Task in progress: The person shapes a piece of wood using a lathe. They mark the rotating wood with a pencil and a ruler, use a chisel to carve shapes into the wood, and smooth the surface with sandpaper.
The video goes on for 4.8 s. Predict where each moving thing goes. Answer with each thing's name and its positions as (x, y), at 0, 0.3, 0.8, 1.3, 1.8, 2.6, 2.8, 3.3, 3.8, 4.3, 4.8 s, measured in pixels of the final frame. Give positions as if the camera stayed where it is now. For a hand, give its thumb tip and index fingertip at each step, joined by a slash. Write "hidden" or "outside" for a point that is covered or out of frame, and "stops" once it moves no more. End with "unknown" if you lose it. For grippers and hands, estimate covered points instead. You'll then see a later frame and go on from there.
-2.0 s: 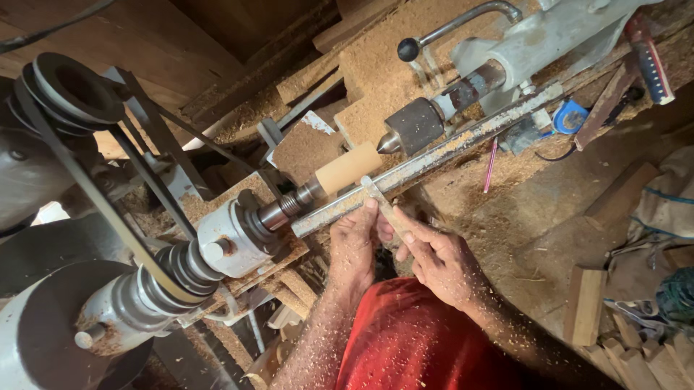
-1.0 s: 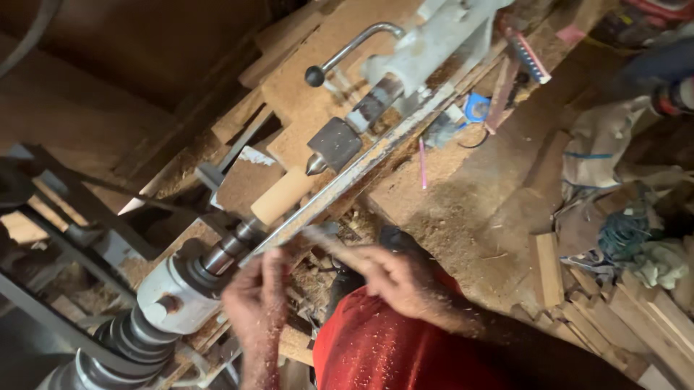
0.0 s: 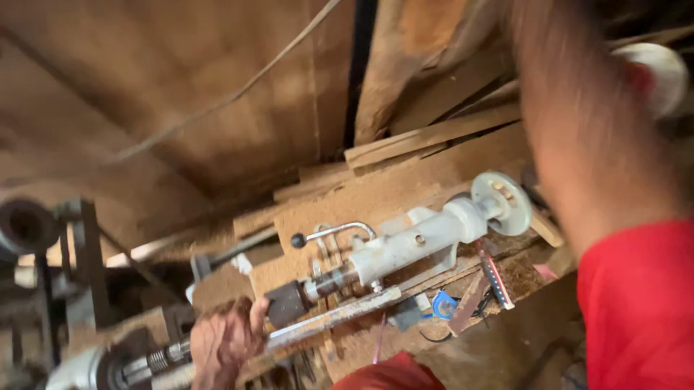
pink pencil: (380, 338) (380, 338) (380, 338) (372, 363) (467, 310) (457, 305) (462, 312) (468, 321) outside (242, 377) (192, 302)
blue tape measure: (444, 305) (444, 305) (444, 305) (444, 305) (444, 305) (445, 312) (446, 314) (446, 321) outside outside outside
wooden cylinder workpiece: (247, 321) (256, 312) (258, 317) (237, 315) (225, 333) (212, 341) (222, 331) (212, 339) (212, 339) (212, 339) (196, 352)
left hand: (265, 299)/(248, 315) (266, 282)/(261, 299) (265, 288)/(258, 316) (252, 293)/(236, 314) (211, 317)/(208, 318) (167, 335)/(167, 348) (179, 320)/(168, 351) (137, 350)/(138, 339) outside outside outside

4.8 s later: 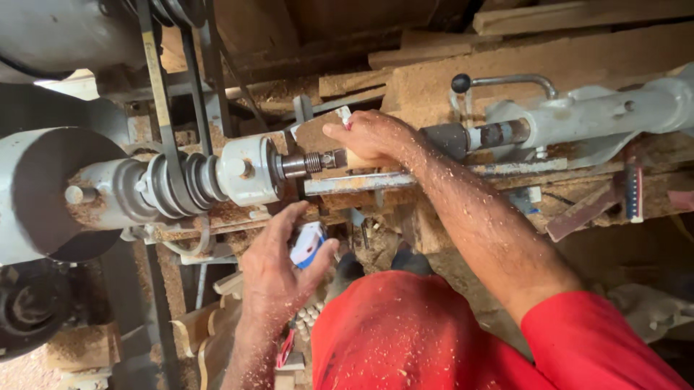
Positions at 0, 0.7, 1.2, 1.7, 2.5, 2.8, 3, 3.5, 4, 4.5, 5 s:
pink pencil: (347, 121) (475, 150) (481, 154) (437, 184) (431, 185) (431, 184) (433, 184) (412, 186) (408, 184) (410, 184) (421, 259)
blue tape measure: (308, 245) (334, 169) (329, 162) (324, 168) (325, 169) (326, 168) (326, 167) (325, 167) (323, 167) (325, 167) (359, 224)
wooden cylinder workpiece: (367, 159) (400, 138) stops
left hand: (335, 244)/(302, 204) (348, 169)/(344, 160) (336, 156)/(328, 153) (335, 164)/(325, 156) (333, 165)/(323, 158) (333, 165)/(323, 157) (334, 165)/(323, 157) (333, 164)/(324, 159) (332, 162)/(322, 159) (333, 163)/(324, 159) (354, 208)/(351, 189)
right hand: (329, 126)/(350, 141) (439, 154)/(440, 149) (452, 149)/(442, 135) (404, 172)/(413, 170) (398, 170)/(413, 168) (398, 170)/(413, 168) (399, 169)/(414, 168) (380, 172)/(393, 170) (376, 172)/(392, 171) (378, 172)/(393, 171) (387, 260)/(389, 225)

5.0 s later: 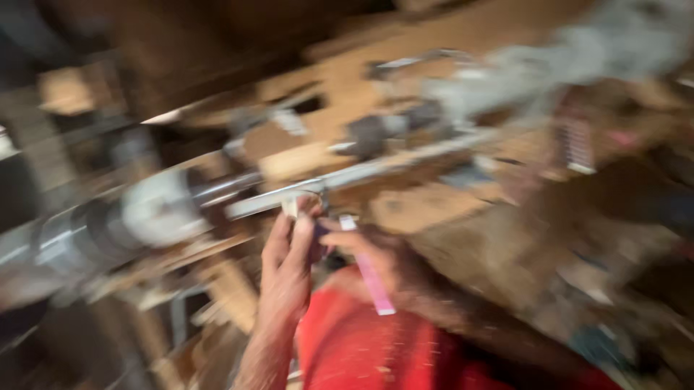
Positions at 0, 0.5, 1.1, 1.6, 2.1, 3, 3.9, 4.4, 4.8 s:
pink pencil: (368, 268) (483, 185) (427, 243) (357, 189) (356, 185) (354, 175) (354, 176) (350, 184) (330, 181)
blue tape measure: (314, 233) (472, 170) (541, 185) stops
wooden cylinder workpiece: (295, 163) (295, 163) (344, 157) (341, 157) (341, 157) (348, 146) (348, 147) (339, 154) (334, 154)
left hand: (305, 218)/(308, 197) (348, 256)/(329, 224) (299, 149)/(292, 151) (320, 130)/(297, 158) (322, 134)/(299, 166) (343, 131)/(331, 125) (353, 129)/(325, 160) (317, 131)/(288, 162) (312, 138)/(285, 163)
right hand: (340, 269)/(336, 235) (462, 178)/(478, 161) (423, 227)/(426, 189) (360, 203)/(360, 181) (359, 198)/(360, 178) (356, 190)/(357, 173) (359, 191)/(360, 174) (351, 197)/(353, 177) (334, 197)/(335, 177)

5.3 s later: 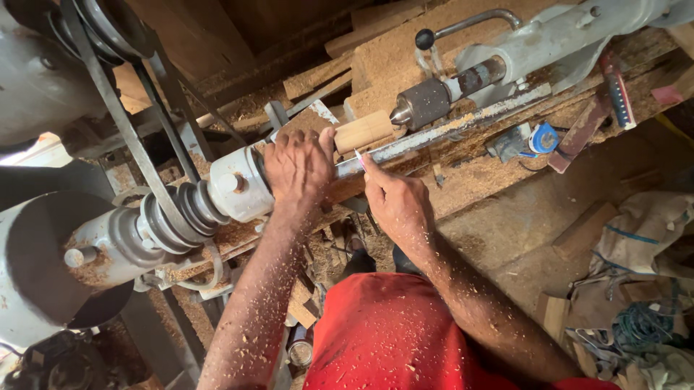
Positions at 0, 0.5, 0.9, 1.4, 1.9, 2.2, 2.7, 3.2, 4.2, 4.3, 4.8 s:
flat metal chisel: (437, 171) (437, 171) (437, 171) (437, 171) (437, 171) (437, 171) (437, 171) (437, 171) (446, 158) (447, 168) (413, 212)
pink pencil: (361, 160) (360, 158) (360, 160) (362, 157) (363, 160) (364, 159) (359, 161) (479, 203) (518, 146) (512, 149) (476, 166)
wooden cylinder workpiece: (363, 131) (361, 129) (360, 131) (364, 129) (364, 131) (364, 130) (360, 134) (383, 128) (376, 117) stops
left hand: (329, 130)/(311, 147) (322, 128)/(310, 145) (321, 119)/(308, 152) (329, 105)/(319, 142) (330, 108)/(315, 140) (332, 103)/(318, 129) (323, 111)/(309, 129) (331, 117)/(308, 156) (455, 173)/(438, 162) (455, 170)/(439, 162) (421, 221)/(413, 221)
right hand: (367, 176)/(365, 156) (367, 174)/(364, 155) (369, 176)/(365, 157) (369, 173)/(366, 154) (370, 174)/(367, 155) (369, 173)/(367, 154) (365, 174)/(361, 156) (486, 192)/(486, 190) (480, 177)/(479, 176) (505, 168)/(501, 170) outside

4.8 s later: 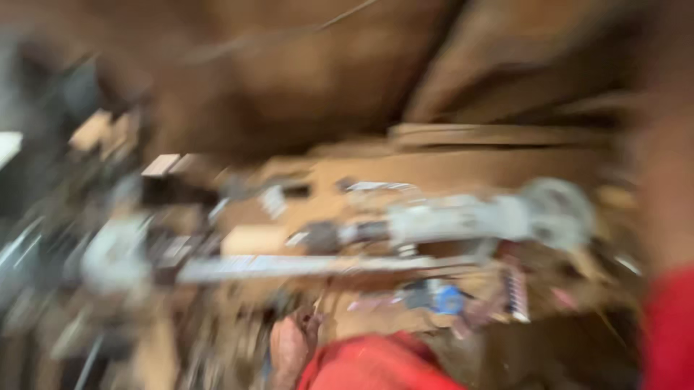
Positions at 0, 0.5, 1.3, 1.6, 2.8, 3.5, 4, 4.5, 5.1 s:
flat metal chisel: (319, 305) (239, 362) (307, 291) (304, 284) (305, 280) (303, 279) (301, 277) (300, 275) (295, 278)
left hand: (318, 318)/(314, 315) (208, 364)/(215, 353) (299, 262)/(310, 270) (298, 256)/(308, 268) (298, 251)/(307, 265) (295, 252)/(305, 264) (294, 251)/(303, 265) (296, 248)/(303, 263) (289, 252)/(297, 267)
right hand: (424, 148)/(427, 140) (354, 232)/(348, 212) (304, 324)/(312, 292) (299, 318)/(308, 289) (300, 314)/(310, 285) (301, 314)/(309, 284) (295, 314)/(306, 284) (291, 308)/(305, 281) (292, 316)/(302, 285)

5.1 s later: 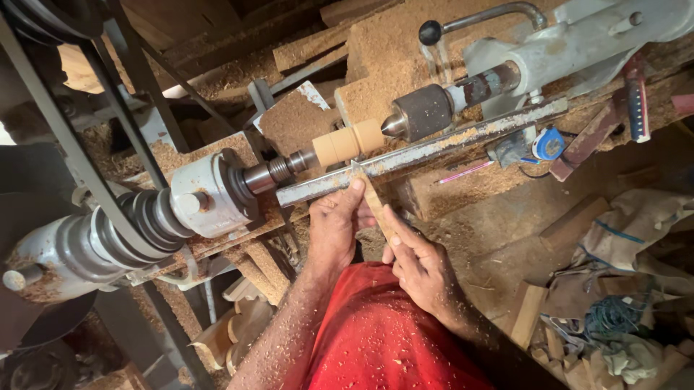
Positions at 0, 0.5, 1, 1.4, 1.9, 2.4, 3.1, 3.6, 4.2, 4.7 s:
flat metal chisel: (375, 207) (376, 205) (371, 202) (369, 200) (371, 199) (373, 201) (391, 196) (396, 193) (392, 190) (380, 198)
left hand: (357, 185)/(371, 195) (357, 183)/(373, 194) (356, 178)/(369, 191) (355, 177)/(368, 191) (356, 178)/(370, 191) (357, 178)/(371, 190) (370, 173)/(385, 185) (371, 174)/(386, 185) (369, 173)/(385, 183) (361, 175)/(375, 186)
right hand: (395, 244)/(388, 211) (394, 240)/(387, 209) (384, 240)/(381, 209) (379, 239)/(378, 208) (381, 239)/(380, 207) (385, 240)/(383, 208) (410, 233)/(401, 201) (420, 225)/(407, 196) (421, 222)/(407, 191) (397, 236)/(389, 204)

